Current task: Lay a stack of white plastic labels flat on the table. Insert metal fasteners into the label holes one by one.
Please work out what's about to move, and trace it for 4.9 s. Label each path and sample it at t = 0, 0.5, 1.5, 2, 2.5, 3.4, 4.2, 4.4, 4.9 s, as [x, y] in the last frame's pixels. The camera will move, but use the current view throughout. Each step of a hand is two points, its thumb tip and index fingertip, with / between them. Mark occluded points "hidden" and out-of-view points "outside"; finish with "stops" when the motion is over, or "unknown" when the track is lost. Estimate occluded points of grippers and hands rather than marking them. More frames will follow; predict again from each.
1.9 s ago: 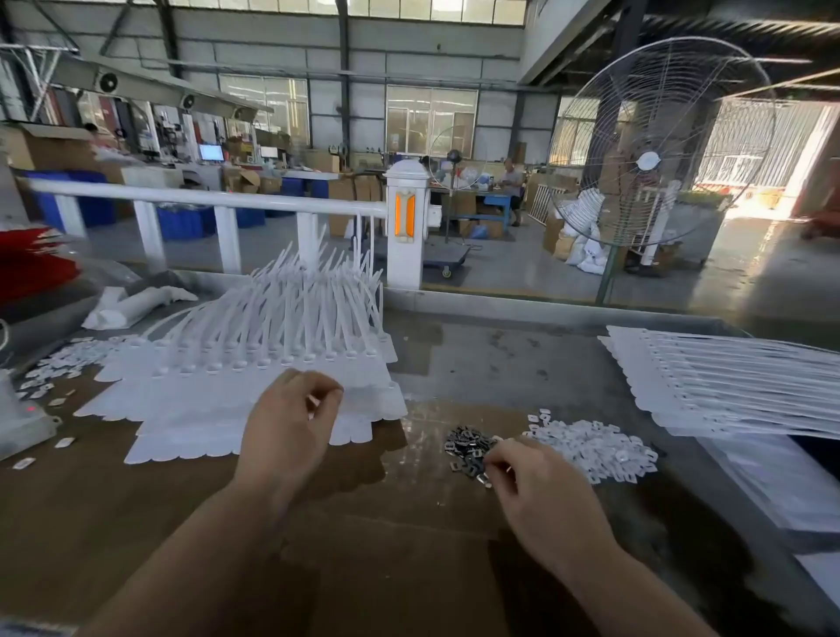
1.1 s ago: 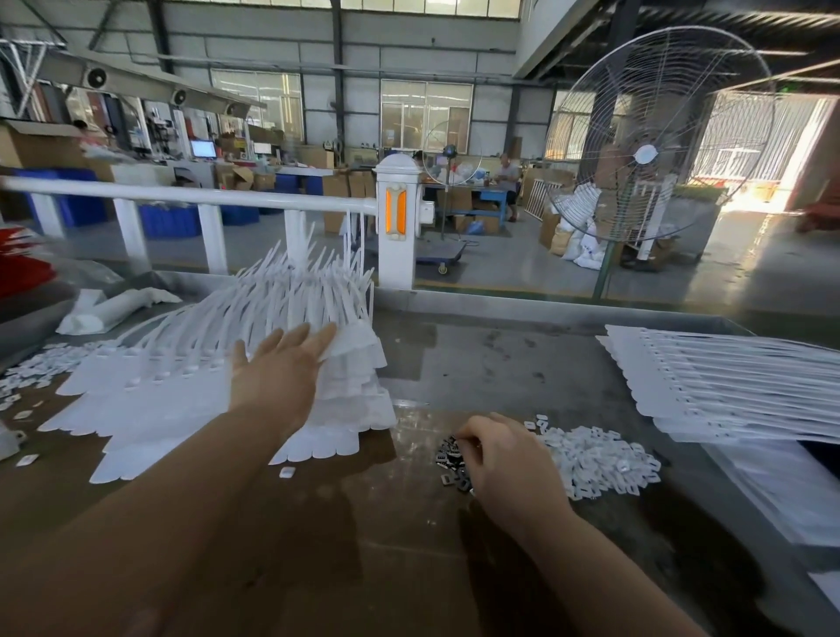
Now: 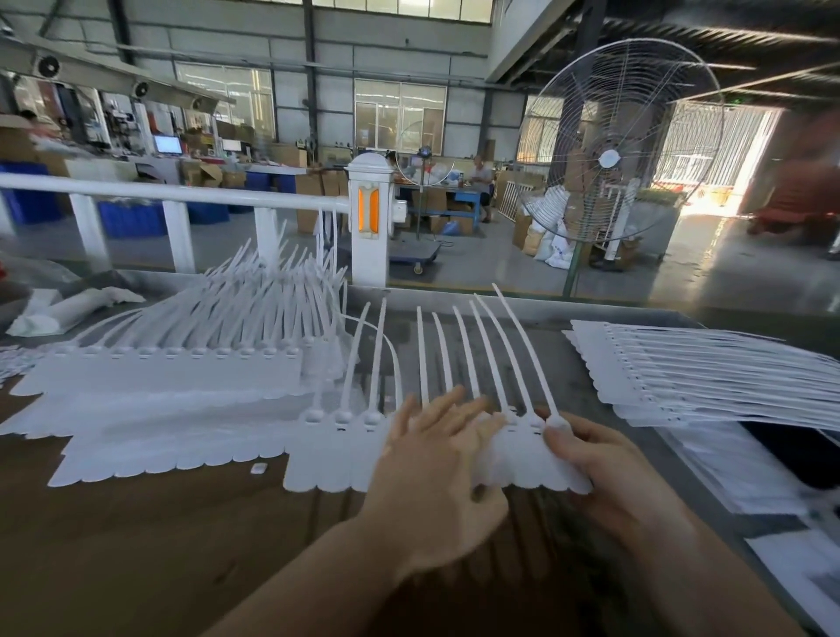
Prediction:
white plastic label strip: [433, 427] [471, 440] [484, 505] stops
left hand: [501, 475]/[507, 396] [387, 391]/[385, 368] [394, 453]/[372, 415] [398, 438]/[378, 409] [414, 447]/[418, 428] [441, 454]/[439, 451] [430, 454]/[433, 456] [423, 455]/[434, 444] [420, 450]/[424, 450]
right hand: [540, 429]/[524, 415] [586, 445]/[566, 413] [582, 506]/[597, 489] [533, 452]/[534, 428] [468, 453]/[465, 449] stops

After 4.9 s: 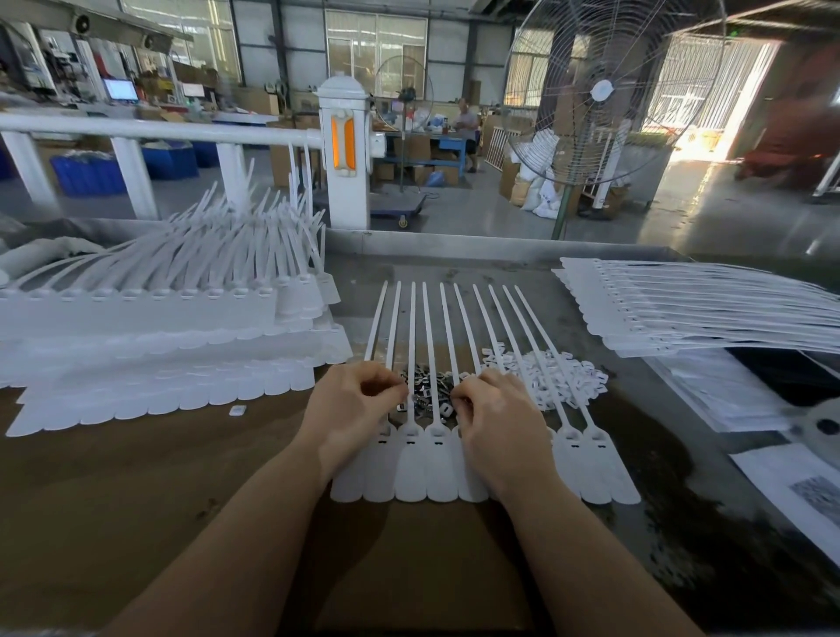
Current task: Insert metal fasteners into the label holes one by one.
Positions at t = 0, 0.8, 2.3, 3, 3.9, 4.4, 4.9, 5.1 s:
small metal fastener: [404, 386] [359, 429] [358, 428] hidden hidden hidden hidden hidden
small metal fastener: hidden hidden hidden hidden [396, 385] [385, 408] [394, 421] [393, 422]
left hand: [406, 384]/[410, 384] [369, 425]/[369, 422] [361, 422]/[357, 417] [389, 392]/[395, 392] [394, 386]/[397, 386] [386, 403]/[392, 401] [396, 412]/[408, 408] [396, 413]/[407, 414]

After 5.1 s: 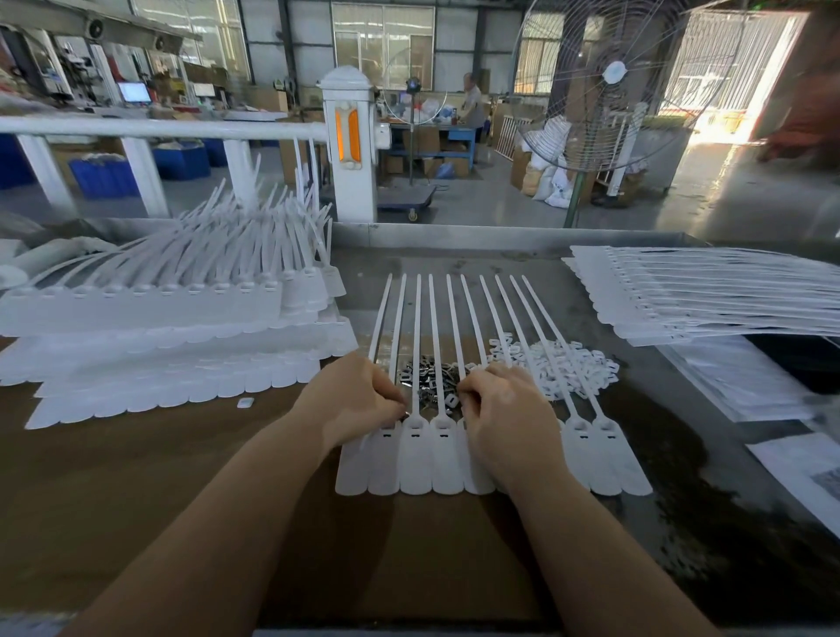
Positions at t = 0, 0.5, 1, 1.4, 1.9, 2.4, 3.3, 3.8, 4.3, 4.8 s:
small metal fastener: [399, 412] [394, 414] [390, 416] [387, 422] stops
left hand: [402, 404]/[414, 405] [408, 397]/[410, 401] [399, 401]/[397, 413] [397, 406]/[397, 411] [398, 409]/[400, 408] [396, 389]/[398, 387] [393, 416]/[395, 404] [371, 398]/[379, 390] [367, 388]/[376, 360] [366, 388]/[382, 368]

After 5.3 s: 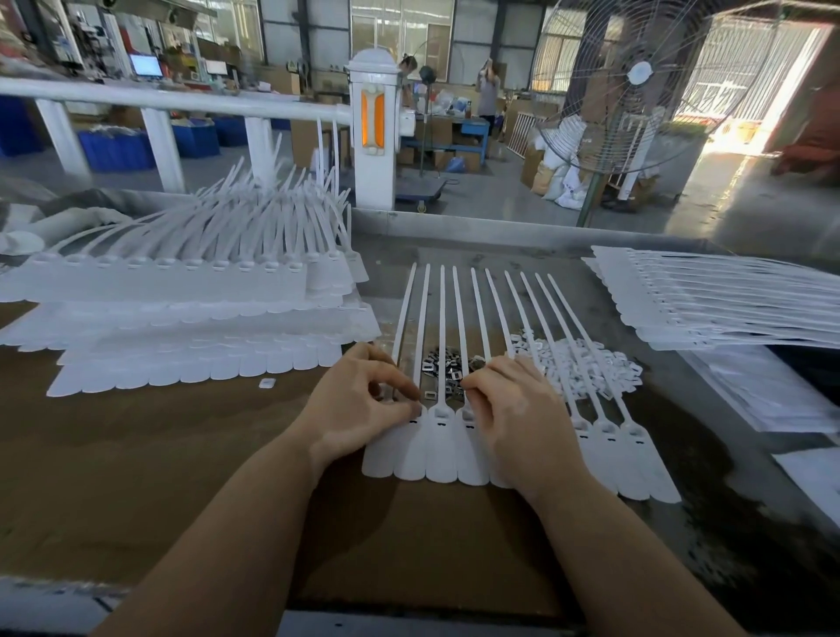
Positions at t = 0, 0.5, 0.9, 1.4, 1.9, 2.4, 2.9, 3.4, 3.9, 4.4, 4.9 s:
left hand: [426, 405]/[426, 396] [418, 389]/[421, 389] [415, 392]/[427, 385] [422, 394]/[428, 399] [424, 396]/[422, 399] [390, 392]/[415, 399] [403, 381]/[406, 357] [402, 381]/[406, 358] [402, 382]/[406, 361] [406, 379]/[408, 361] [408, 378]/[412, 364]
right hand: [476, 395]/[468, 387] [474, 394]/[469, 390] [476, 390]/[471, 388] [476, 389]/[472, 388] [474, 388]/[470, 387] [494, 380]/[487, 378] [484, 378]/[477, 361] [484, 380]/[477, 357] [480, 373]/[473, 351] [484, 368]/[479, 365] [471, 376]/[462, 371]

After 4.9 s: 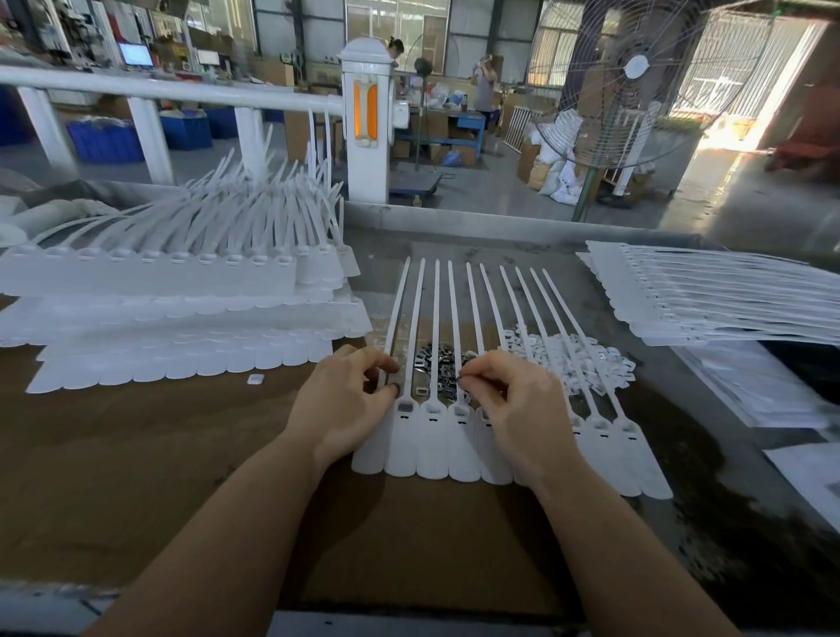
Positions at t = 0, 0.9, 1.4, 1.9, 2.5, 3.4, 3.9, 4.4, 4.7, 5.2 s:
small metal fastener: [459, 380] [431, 408] stops
small metal fastener: hidden hidden hidden hidden hidden hidden [479, 371] [476, 364] [463, 369] [462, 384]
left hand: [400, 375]/[404, 361] [397, 378]/[404, 368] [399, 377]/[404, 369] [396, 385]/[439, 411] [395, 383]/[427, 389] [388, 350]/[389, 343] [384, 350]/[383, 337] stops
right hand: [463, 373]/[454, 368] [431, 386]/[427, 391] [480, 367]/[470, 362] [489, 368]/[479, 363] [483, 369]/[477, 359] [475, 374]/[470, 370] [482, 366]/[474, 370] [479, 361]/[473, 361] [476, 369]/[459, 362] [469, 376]/[461, 379]

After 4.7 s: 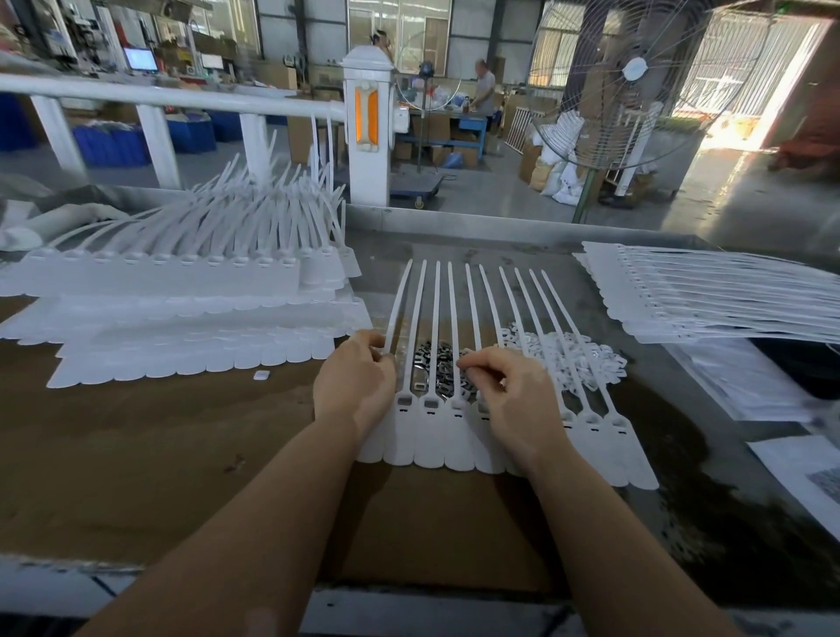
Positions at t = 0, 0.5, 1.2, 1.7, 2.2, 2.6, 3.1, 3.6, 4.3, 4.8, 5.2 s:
small metal fastener: [459, 364] [458, 378] [457, 405] stops
small metal fastener: hidden hidden hidden hidden hidden hidden hidden hidden [490, 354] [481, 370] [481, 380]
right hand: [471, 364]/[456, 358] [465, 371]/[457, 373] [456, 394]/[459, 402] [495, 389]/[467, 387] [490, 397]/[455, 408] [485, 392]/[453, 404] [471, 362]/[464, 358] [469, 362]/[459, 362] [495, 348]/[490, 356] [491, 372]/[477, 365] [484, 379]/[477, 374]

